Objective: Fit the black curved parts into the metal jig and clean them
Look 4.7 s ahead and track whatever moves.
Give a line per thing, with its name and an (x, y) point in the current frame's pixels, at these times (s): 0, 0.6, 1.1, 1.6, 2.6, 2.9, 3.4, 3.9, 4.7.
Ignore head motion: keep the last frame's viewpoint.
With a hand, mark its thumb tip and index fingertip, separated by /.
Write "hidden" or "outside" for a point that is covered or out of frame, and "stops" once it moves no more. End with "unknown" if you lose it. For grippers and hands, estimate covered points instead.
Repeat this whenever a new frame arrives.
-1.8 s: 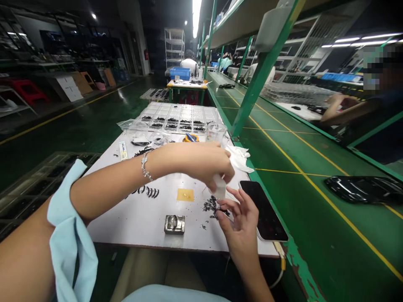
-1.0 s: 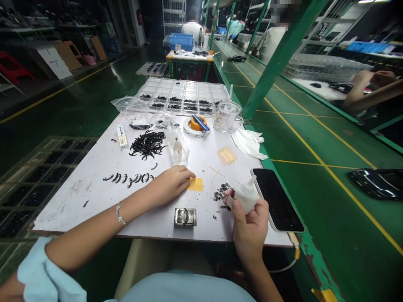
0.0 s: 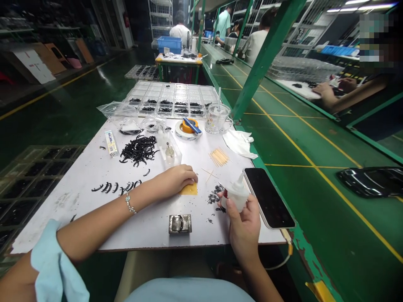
small white glue bottle: (237, 194) (237, 196) (236, 193) (235, 186) (203, 156) stops
piece of yellow tape: (190, 189) (190, 190) (189, 189) (186, 190) (183, 190) (182, 190) (180, 188) (181, 189) (188, 183)
left hand: (193, 179)/(196, 184) (198, 183)/(195, 182) (198, 185)/(194, 184) (194, 184)/(195, 184) (196, 184)/(191, 185) (194, 183)/(190, 184) (193, 181)/(189, 183) (193, 179)/(189, 182) (194, 173)/(194, 175)
right hand: (227, 198)/(232, 192) (228, 199)/(233, 192) (226, 197)/(232, 188) (222, 190)/(229, 182) (199, 156)/(205, 150) (197, 186)/(200, 177) (188, 195)/(188, 195) (192, 190)/(188, 194) (203, 186)/(211, 171)

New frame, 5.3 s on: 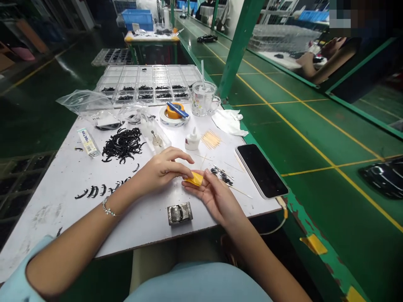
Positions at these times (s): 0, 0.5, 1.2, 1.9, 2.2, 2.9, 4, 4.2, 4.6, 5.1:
left hand: (186, 168)/(194, 177) (181, 169)/(192, 181) (177, 164)/(196, 165) (195, 178)/(191, 180) (196, 177)/(191, 180) (198, 176)/(192, 180) (196, 178)/(190, 182) (195, 176)/(189, 180) (191, 161)/(189, 173) (191, 172)/(190, 173)
right hand: (204, 168)/(191, 171) (194, 175)/(189, 174) (199, 175)/(198, 170) (194, 179)/(205, 178) (193, 180)/(208, 178) (194, 179)/(208, 178) (192, 180)/(205, 178) (192, 179)/(204, 178) (195, 174)/(197, 171) (198, 171)/(196, 172)

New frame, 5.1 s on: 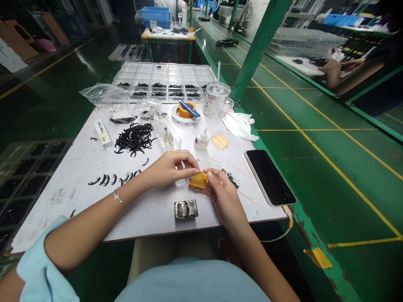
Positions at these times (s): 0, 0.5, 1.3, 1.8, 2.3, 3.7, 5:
left hand: (200, 171)/(198, 172) (200, 166)/(195, 169) (198, 160)/(198, 167) (203, 179)/(198, 180) (202, 178)/(198, 179) (207, 178)/(200, 178) (207, 180)/(198, 182)
right hand: (207, 171)/(204, 172) (213, 167)/(205, 173) (203, 173)/(205, 169) (200, 176)/(202, 173) (213, 167)/(210, 161) (203, 177)/(201, 180) (204, 179)/(203, 182)

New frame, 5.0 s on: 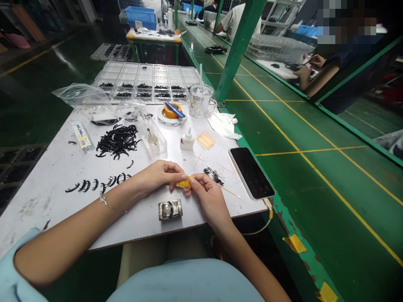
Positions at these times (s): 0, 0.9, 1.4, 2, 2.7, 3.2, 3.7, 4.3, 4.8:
piece of yellow tape: (184, 183) (181, 183) (182, 183) (186, 183) (188, 181) (189, 193) (185, 178) (188, 179) (189, 181)
left hand: (191, 178)/(183, 181) (189, 178)/(182, 179) (192, 180)/(182, 180) (191, 173)/(184, 179) (188, 164)/(186, 177) (183, 186)/(186, 188) (178, 172)/(181, 176) (182, 176)/(185, 178) (183, 170)/(187, 164)
right hand: (188, 178)/(189, 181) (186, 178)/(186, 180) (189, 176)/(190, 172) (191, 175)/(190, 179) (194, 175)/(193, 177) (188, 183)/(190, 186) (195, 169)/(187, 174) (198, 171)/(199, 168) (194, 175)/(203, 169)

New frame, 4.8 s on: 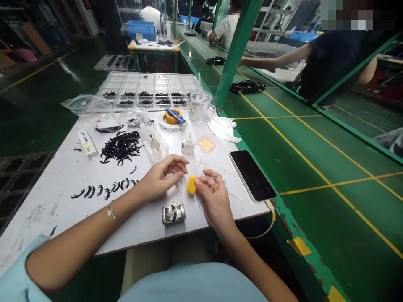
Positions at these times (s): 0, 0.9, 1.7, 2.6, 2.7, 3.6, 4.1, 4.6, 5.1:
piece of yellow tape: (191, 185) (188, 183) (191, 183) (189, 177) (188, 174) (192, 181) (192, 184) stops
left hand: (185, 174)/(188, 168) (191, 178)/(185, 178) (191, 186)/(187, 182) (186, 177)/(184, 173) (185, 176)/(182, 172) (190, 179)/(188, 178) (182, 184)/(187, 184) (180, 185)/(187, 187) (181, 182)/(185, 182)
right hand: (195, 179)/(204, 172) (196, 180)/(197, 173) (191, 184)/(195, 184) (199, 179)/(195, 171) (197, 180)/(197, 169) (193, 182)/(194, 185) (194, 183)/(194, 182) (194, 186)/(193, 183) (193, 185)/(191, 181)

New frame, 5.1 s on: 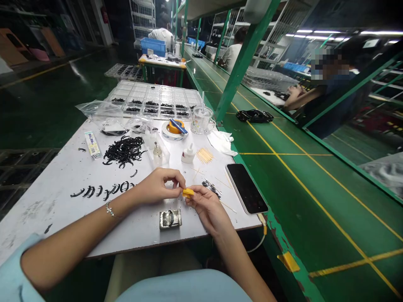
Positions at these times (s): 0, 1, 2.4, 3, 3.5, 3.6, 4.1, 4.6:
left hand: (179, 189)/(183, 189) (179, 187)/(184, 189) (192, 194)/(184, 193) (191, 191)/(188, 187) (191, 190)/(185, 191) (192, 191)/(185, 191) (192, 187)/(184, 188) (190, 191)/(190, 182)
right hand: (191, 192)/(189, 189) (192, 190)/(189, 186) (189, 190)/(187, 189) (194, 188)/(193, 186) (192, 189)/(191, 186) (192, 189)/(191, 186) (199, 186)/(195, 177) (193, 188)/(193, 189)

